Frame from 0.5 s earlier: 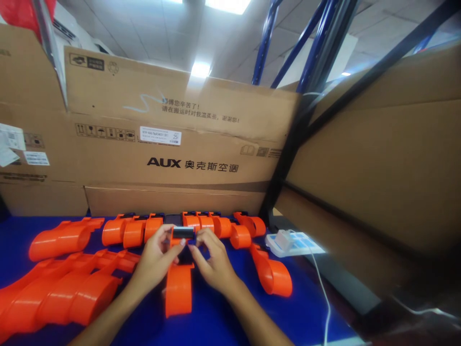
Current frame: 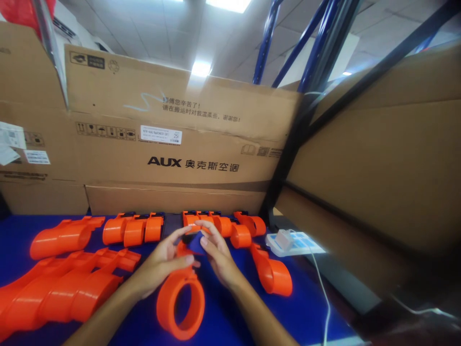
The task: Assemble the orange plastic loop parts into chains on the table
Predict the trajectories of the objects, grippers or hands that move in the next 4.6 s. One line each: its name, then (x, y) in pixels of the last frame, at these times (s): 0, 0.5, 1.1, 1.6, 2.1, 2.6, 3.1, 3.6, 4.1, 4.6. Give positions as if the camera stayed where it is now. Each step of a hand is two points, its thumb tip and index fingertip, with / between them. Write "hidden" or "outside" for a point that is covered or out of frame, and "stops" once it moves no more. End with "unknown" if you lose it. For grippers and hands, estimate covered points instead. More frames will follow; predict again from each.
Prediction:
orange tape dispenser body: (181, 293) (168, 290) (150, 260) (177, 280) (193, 254) (194, 252) (166, 234) (162, 235) (184, 240) (140, 236)
small blue end cap: (192, 237) (181, 238) (140, 215) (171, 227) (170, 230) (172, 231) hidden hidden hidden hidden
blue plastic side cover: hidden hidden hidden (188, 227) (196, 225) (196, 229) (190, 243) (185, 245) (200, 215) hidden
left hand: (193, 254)/(193, 228) (182, 236)/(186, 228) (138, 212)/(162, 210) (174, 226)/(184, 222) (173, 230)/(173, 221) (175, 231)/(173, 217) (174, 230)/(171, 214) (173, 232)/(168, 219) (191, 250)/(184, 217) unknown
right hand: (202, 236)/(197, 224) (199, 233)/(194, 232) (159, 285)/(164, 292) (192, 237)/(197, 247) (204, 233)/(202, 223) (202, 235)/(199, 222) (188, 258)/(191, 227) (188, 259)/(191, 228) (208, 237)/(199, 221) (217, 227)/(202, 220)

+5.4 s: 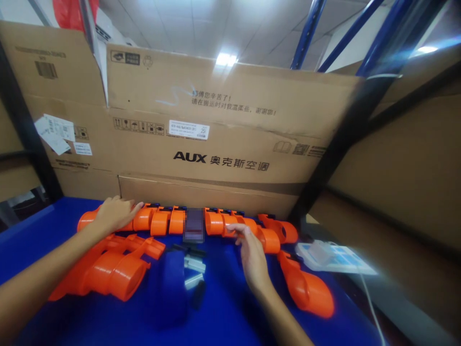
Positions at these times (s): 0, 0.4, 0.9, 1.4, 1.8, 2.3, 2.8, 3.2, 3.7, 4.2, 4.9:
orange tape dispenser body: (104, 221) (101, 220) (119, 191) (217, 245) (226, 261) (209, 277) (189, 257) (190, 258) (197, 273) (200, 276) (202, 271)
metal cutter blade: hidden hidden hidden hidden hidden hidden (202, 271) (211, 254) (223, 232) (223, 229) (214, 222)
left hand: (142, 205)/(134, 209) (115, 221)/(127, 205) (123, 198)/(127, 180) (205, 265)/(226, 236) (214, 289)/(238, 265) (213, 236)/(214, 226) (188, 218)/(183, 225) (190, 220)/(185, 224) (200, 228)/(195, 221) (202, 232)/(198, 222) (200, 231)/(199, 222)
right hand: (246, 228)/(230, 228) (247, 228)/(230, 229) (245, 228)/(229, 229) (226, 231)/(216, 230) (237, 224)/(230, 235) (222, 231)/(214, 241) (208, 275)/(202, 268) (208, 265)/(206, 265) (233, 229)/(230, 232) (232, 229)/(228, 232) (229, 233)/(223, 223)

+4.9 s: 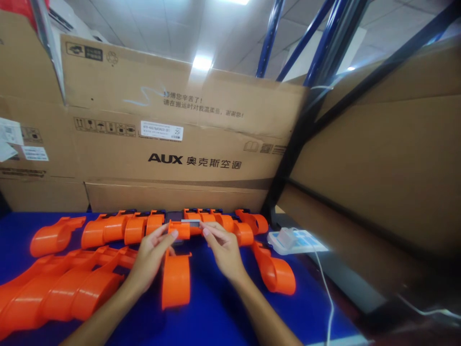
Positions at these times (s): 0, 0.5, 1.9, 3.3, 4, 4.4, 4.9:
orange tape dispenser body: (176, 272) (173, 269) (179, 279) (176, 276) (174, 285) (175, 287) (177, 288)
small blue end cap: hidden hidden hidden (197, 258) (199, 234) (199, 240) (194, 239)
metal cutter blade: (190, 222) (177, 219) (183, 224) (179, 223) (178, 228) stops
left hand: (177, 232)/(177, 224) (174, 229)/(173, 221) (182, 238)/(181, 227) (179, 238)/(176, 226) (182, 239)/(180, 229) stops
right hand: (205, 230)/(199, 222) (193, 241)/(187, 233) (207, 234)/(201, 229) (198, 265)/(197, 252) (200, 238)/(194, 238) (200, 247)/(203, 245) (197, 247)/(199, 249)

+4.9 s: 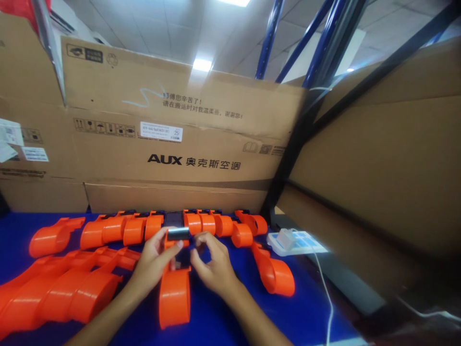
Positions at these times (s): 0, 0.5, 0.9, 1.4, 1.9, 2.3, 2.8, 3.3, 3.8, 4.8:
orange tape dispenser body: (175, 288) (177, 291) (177, 301) (169, 301) (150, 263) (160, 276) (186, 284) (194, 273) (195, 254) (162, 237)
small blue end cap: (193, 239) (192, 240) (193, 239) (185, 242) (149, 214) (156, 223) (171, 234) (172, 237) (171, 234) hidden
blue plastic side cover: hidden hidden hidden hidden hidden hidden (189, 227) (193, 227) (190, 232) (185, 248)
left hand: (183, 242)/(181, 232) (185, 244)/(183, 233) (188, 247)/(185, 226) (188, 243)/(191, 231) (148, 213)/(164, 213) (154, 220)/(169, 213) (172, 232)/(182, 224) (173, 235)/(177, 225) (173, 234)/(172, 219) (173, 234)/(168, 219)
right hand: (196, 248)/(197, 250) (193, 248)/(195, 254) (202, 237)/(197, 229) (190, 243)/(194, 237) (167, 277)/(175, 282) (168, 273)/(175, 280) (195, 235)/(200, 245) (200, 234)/(198, 226) (200, 239)/(196, 225) (187, 261)/(190, 227)

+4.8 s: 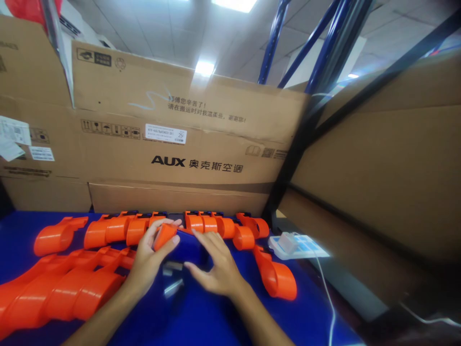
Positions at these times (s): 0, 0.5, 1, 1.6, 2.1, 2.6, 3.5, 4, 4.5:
orange tape dispenser body: (168, 237) (185, 242) (74, 201) (95, 232) stops
orange tape dispenser body: (55, 237) (55, 237) (55, 237) hidden hidden (57, 226) (192, 269) (178, 264) (165, 259)
blue plastic side cover: (189, 249) (205, 219) (98, 189) hidden hidden hidden hidden hidden hidden
metal cutter blade: hidden hidden (174, 265) (174, 265) (174, 265) (174, 265) (178, 265) (180, 265) (184, 252)
left hand: (176, 235)/(171, 220) (190, 249)/(185, 218) (84, 188)/(78, 184) (100, 210)/(87, 220) unknown
right hand: (190, 262)/(193, 228) (211, 240)/(199, 224) (210, 231)/(201, 227) (211, 233)/(197, 236) (216, 231)/(199, 236) (214, 232)/(198, 235) (210, 226)/(207, 240) (185, 260)/(182, 257) (190, 254)/(189, 256)

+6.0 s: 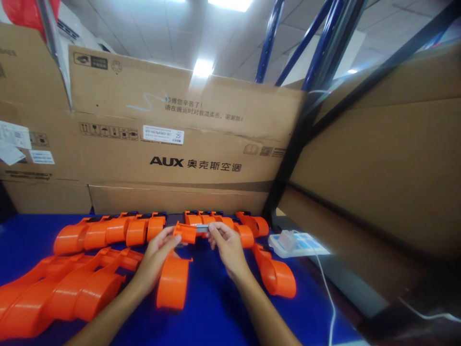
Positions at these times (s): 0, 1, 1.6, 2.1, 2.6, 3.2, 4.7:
orange tape dispenser body: (174, 275) (175, 269) (170, 262) (164, 253) (173, 267) (185, 285) (177, 277)
metal cutter blade: (202, 229) (194, 222) (178, 216) (166, 209) hidden hidden hidden
black roller: hidden hidden hidden (182, 293) (188, 288) (193, 234) (184, 230)
left hand: (182, 234)/(185, 226) (181, 234)/(181, 225) (173, 225)/(175, 218) (161, 219)/(160, 215) unknown
right hand: (210, 224)/(208, 229) (206, 229)/(201, 226) (195, 240)/(189, 241) (178, 314)/(178, 285) (194, 293)/(187, 284) (202, 239)/(198, 229) (220, 241)/(220, 243)

